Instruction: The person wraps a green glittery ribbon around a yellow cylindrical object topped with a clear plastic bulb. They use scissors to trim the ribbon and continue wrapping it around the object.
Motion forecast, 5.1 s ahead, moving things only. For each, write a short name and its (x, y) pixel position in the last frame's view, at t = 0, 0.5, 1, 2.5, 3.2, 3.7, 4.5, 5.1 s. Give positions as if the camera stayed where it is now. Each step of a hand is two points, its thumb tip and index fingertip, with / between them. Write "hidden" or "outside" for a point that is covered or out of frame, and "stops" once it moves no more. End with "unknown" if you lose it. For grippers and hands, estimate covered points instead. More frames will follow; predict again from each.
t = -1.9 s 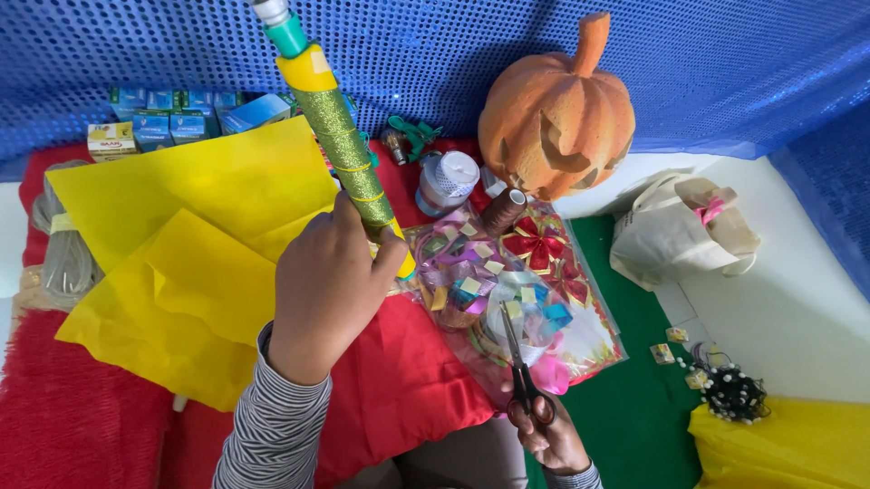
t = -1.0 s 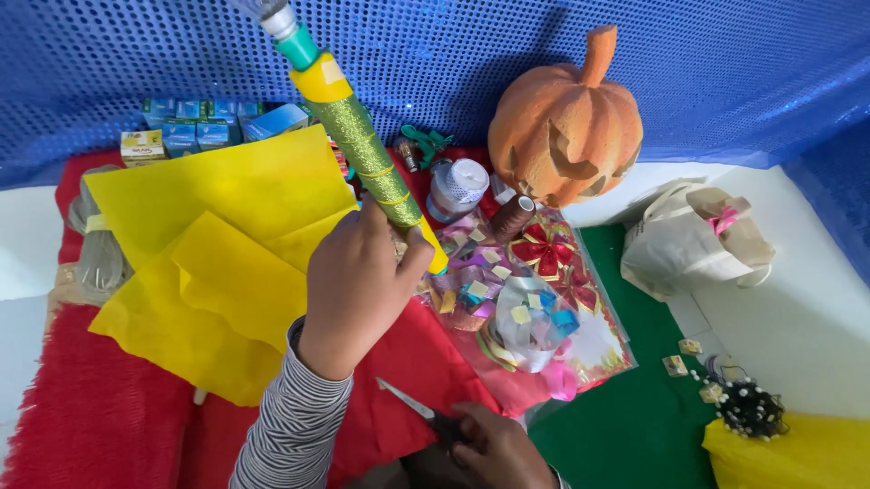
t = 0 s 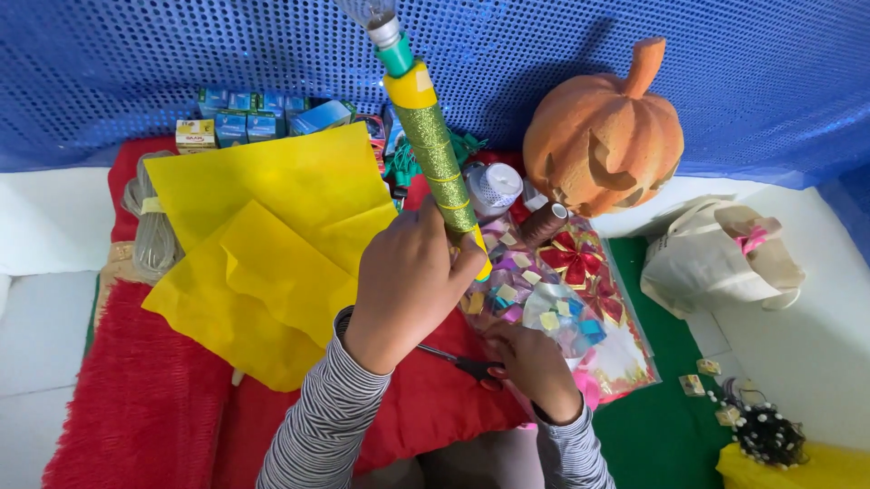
yellow tube with green glitter wrap and clear bulb: (430, 143) (430, 144) (434, 143) (394, 126) (386, 134) (350, 151) (355, 142) (400, 134)
scissors with black and red handles: (465, 364) (446, 351) (481, 358) (470, 357) stops
left hand: (467, 241)/(441, 232) (469, 240)/(445, 226) (469, 244)/(444, 244) (451, 232)/(430, 228) (454, 232)/(428, 223) (436, 213)/(413, 211) (440, 218)/(417, 228) (467, 243)/(444, 237)
right hand: (495, 342)/(482, 334) (455, 334)/(450, 320) (412, 338)/(408, 334) (487, 240)/(479, 237) (469, 251)/(455, 233) (486, 214)/(478, 235) (486, 214)/(489, 231) (491, 239)/(489, 241)

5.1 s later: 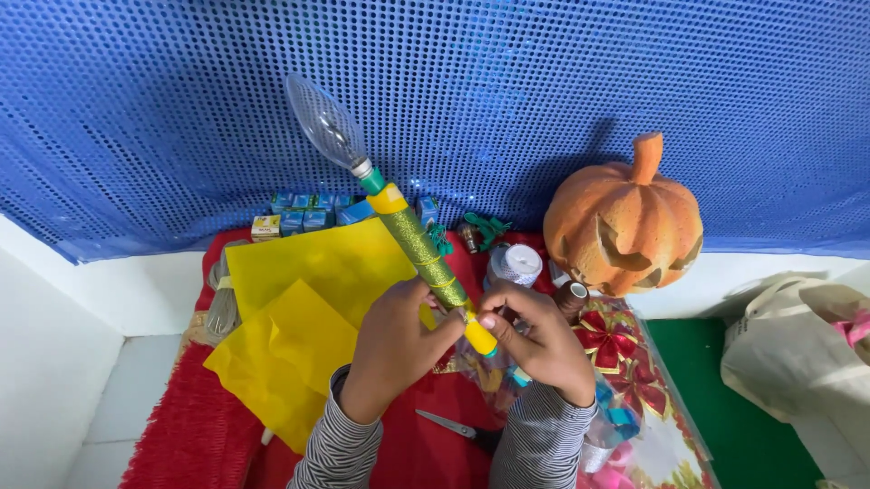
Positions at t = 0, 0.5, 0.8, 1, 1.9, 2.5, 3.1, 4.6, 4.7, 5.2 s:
yellow tube with green glitter wrap and clear bulb: (404, 228) (407, 225) (408, 226) (408, 226) (399, 219) (375, 216) (354, 227) (375, 232) (377, 231) (384, 235)
left hand: (463, 319)/(446, 313) (466, 316)/(451, 312) (469, 316)/(451, 308) (468, 315)/(450, 309) (460, 305)/(444, 303) (447, 303)/(435, 306) (448, 304)/(437, 295) (443, 308)/(433, 294) (446, 311)/(436, 298) (449, 312)/(445, 302)
right hand: (479, 316)/(478, 318) (472, 313)/(472, 316) (470, 313)/(470, 314) (469, 312)/(469, 312) (466, 308)/(469, 309) (450, 304)/(447, 287) (446, 296)/(441, 291) (502, 276)/(524, 281) (517, 278)/(542, 290) (563, 290)/(584, 295)

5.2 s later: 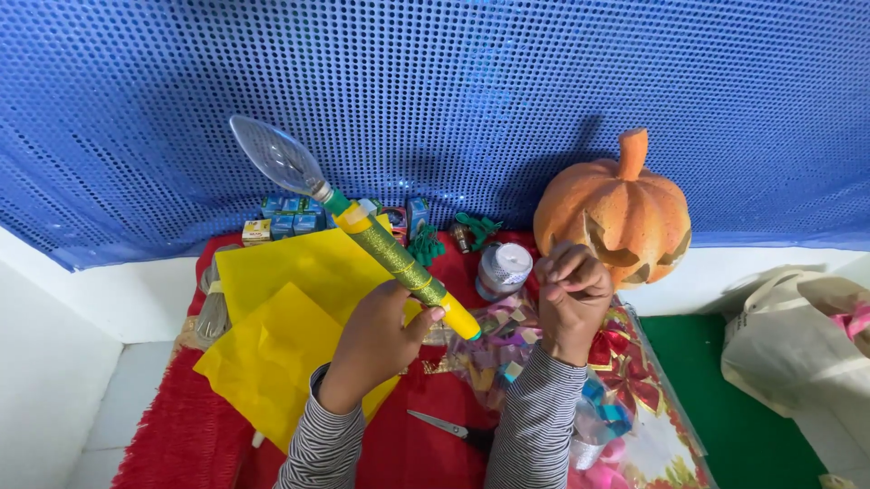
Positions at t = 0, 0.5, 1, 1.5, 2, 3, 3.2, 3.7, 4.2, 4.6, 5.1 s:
yellow tube with green glitter wrap and clear bulb: (370, 236) (375, 242) (381, 243) (381, 243) (372, 240) (377, 245) (385, 245) (403, 242) (421, 236) stops
clear plastic bag of ribbon rolls: (578, 397) (578, 397) (578, 397) (578, 397) (578, 397) (545, 389) (546, 388) (535, 392) (528, 388) (510, 386) (518, 386)
right hand: (548, 287)/(570, 292) (587, 285)/(593, 304) (580, 282)/(589, 299) (545, 279)/(579, 291) (588, 253)/(574, 259) (698, 470)/(696, 473) (656, 462)/(654, 466) (638, 443)/(633, 419) (566, 401)/(565, 389) (516, 363)/(511, 332) (498, 347)/(495, 322)

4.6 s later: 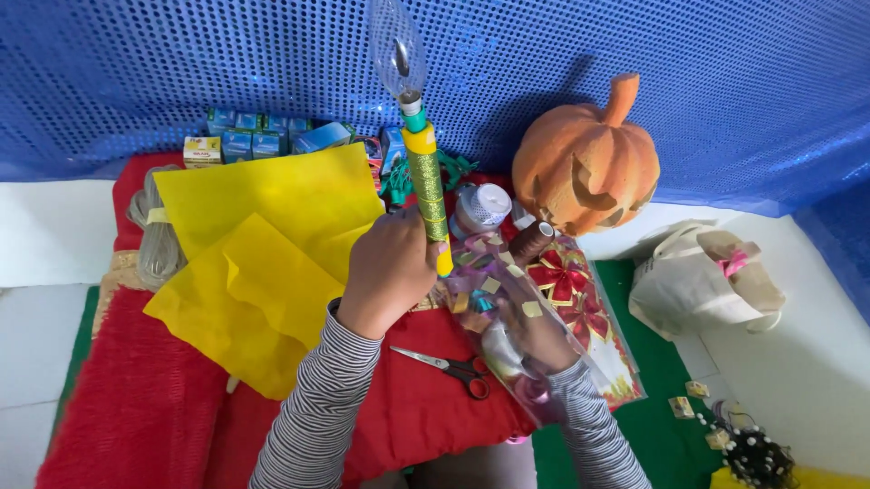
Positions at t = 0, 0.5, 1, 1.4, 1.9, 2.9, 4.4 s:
yellow tube with green glitter wrap and clear bulb: (424, 166) (425, 167) (422, 165) (422, 166) (433, 175) (469, 233) (451, 206)
clear plastic bag of ribbon rolls: (506, 319) (508, 321) (510, 323) (508, 326) (515, 330) (513, 331) (582, 298)
loose green glitter ribbon strip: hidden hidden hidden hidden hidden (502, 367) (559, 284)
left hand: (436, 240)/(421, 227) (439, 240)/(421, 226) (436, 240)/(418, 226) (438, 239)/(419, 227) (445, 248)/(426, 236) (515, 268)/(498, 266) (478, 241)/(480, 245)
right hand: (495, 300)/(490, 270) (474, 285)/(472, 261) (480, 294)/(467, 258) (496, 329)/(492, 296) (520, 311)/(504, 303) (514, 286)/(510, 273) (587, 280)/(582, 284)

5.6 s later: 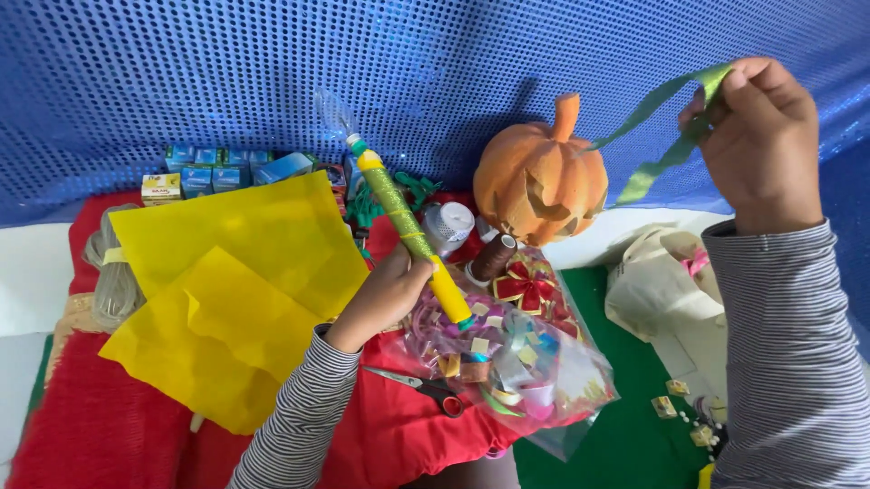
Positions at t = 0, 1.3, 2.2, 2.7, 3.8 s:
yellow tube with green glitter wrap and clear bulb: (396, 208) (338, 184) (391, 213) (339, 206) (405, 220)
loose green glitter ribbon strip: (687, 109) (474, 289) (484, 248) (501, 264) (481, 276)
left hand: (431, 260)/(428, 272) (383, 261)/(373, 253) (431, 269)/(425, 269) (388, 263)/(382, 268) (414, 278)/(427, 274)
right hand: (728, 78)/(729, 85) (501, 298)/(466, 269) (484, 236)/(487, 223) (503, 271)/(492, 228) (502, 263)/(471, 232)

